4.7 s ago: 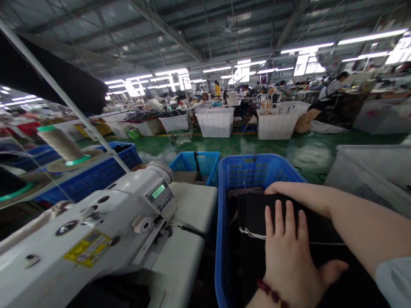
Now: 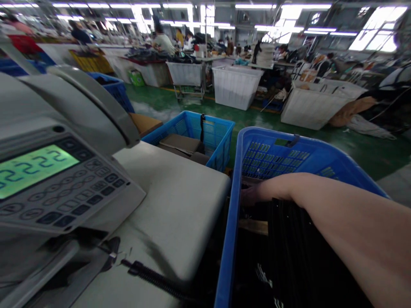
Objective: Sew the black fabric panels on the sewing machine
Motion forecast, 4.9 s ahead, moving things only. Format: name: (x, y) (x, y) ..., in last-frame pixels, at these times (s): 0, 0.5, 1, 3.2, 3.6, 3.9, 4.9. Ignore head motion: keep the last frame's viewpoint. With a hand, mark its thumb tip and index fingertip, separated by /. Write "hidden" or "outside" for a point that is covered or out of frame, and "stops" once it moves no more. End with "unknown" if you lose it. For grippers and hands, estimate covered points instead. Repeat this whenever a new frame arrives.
stack of black fabric panels with white edges: hidden (274, 194) (367, 172) hidden hidden hidden hidden

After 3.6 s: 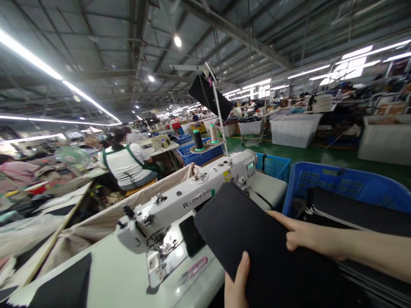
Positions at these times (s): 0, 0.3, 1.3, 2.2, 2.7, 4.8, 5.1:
stack of black fabric panels with white edges: (263, 252) (237, 258) (220, 235) (221, 228) (223, 228) (226, 231) (226, 231)
pink thread snips: (194, 269) (194, 269) (194, 269) (194, 269) (194, 269) (188, 281) (176, 274)
right hand: (290, 247)/(267, 213) (245, 221)/(235, 220) (247, 222)/(230, 213) (235, 220)/(233, 222) (237, 213)/(244, 216) (191, 282)/(181, 280) (173, 280)/(174, 279)

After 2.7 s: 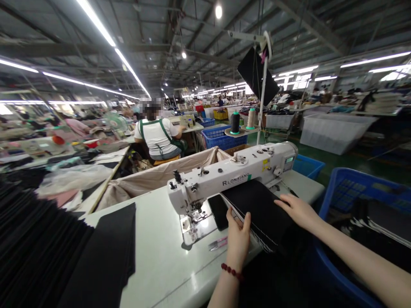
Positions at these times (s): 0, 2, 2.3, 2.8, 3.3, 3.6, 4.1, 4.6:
single black fabric panel: hidden (173, 302) (174, 279) (171, 285) (186, 278) (187, 276) stops
pink thread snips: (218, 244) (215, 247) (206, 238) (203, 241) (200, 245) stops
left hand: (248, 213)/(233, 205) outside (178, 303)/(186, 271) (186, 275)/(183, 252) (196, 255)/(195, 234) (195, 251)/(194, 231) stops
right hand: (276, 201)/(282, 206) (221, 248)/(212, 245) (208, 242)/(207, 241) (204, 240)/(195, 230) stops

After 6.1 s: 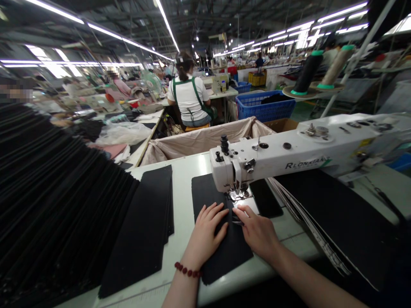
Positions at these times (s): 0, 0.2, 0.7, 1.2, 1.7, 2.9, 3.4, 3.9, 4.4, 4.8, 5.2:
single black fabric panel: (218, 224) (217, 216) (214, 202) (208, 185) (207, 181) (205, 182) (210, 235) (213, 263) (178, 298) (193, 270) (190, 279)
pink thread snips: (239, 222) (239, 223) (240, 222) (239, 222) (239, 223) (239, 222) (249, 228) (274, 266) (256, 282) (289, 269) (289, 277)
left hand: (225, 224)/(231, 211) (225, 223)/(231, 211) (224, 222)/(230, 210) (226, 220)/(227, 203) (227, 219)/(226, 200) (229, 221)/(225, 203) (247, 294)/(231, 245) outside/(197, 284) outside outside/(209, 276) (253, 281)/(255, 275)
right hand: (246, 223)/(234, 209) (247, 223)/(234, 209) (247, 223)/(234, 209) (248, 223)/(234, 208) (247, 224)/(235, 209) (246, 222)/(236, 211) (254, 232)/(241, 221) (266, 268)/(255, 257) (262, 284)/(237, 269) (281, 272)/(270, 260) (283, 284)/(278, 275)

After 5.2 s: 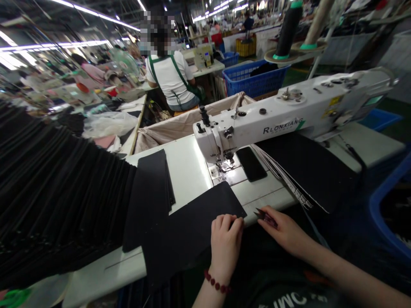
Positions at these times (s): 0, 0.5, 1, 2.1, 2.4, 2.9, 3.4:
pink thread snips: (266, 217) (262, 217) (270, 218) (261, 221) (256, 225) (256, 220) (253, 222)
left hand: (240, 225)/(242, 221) (240, 227)/(242, 224) (264, 249)/(262, 249) (240, 228)/(244, 226) (240, 228)/(242, 228) stops
right hand: (262, 222)/(259, 218) (258, 220)/(260, 218) (263, 221)/(266, 220) (259, 223)/(260, 223) (256, 229)/(259, 230) (256, 223)/(261, 227) (254, 223)/(258, 227)

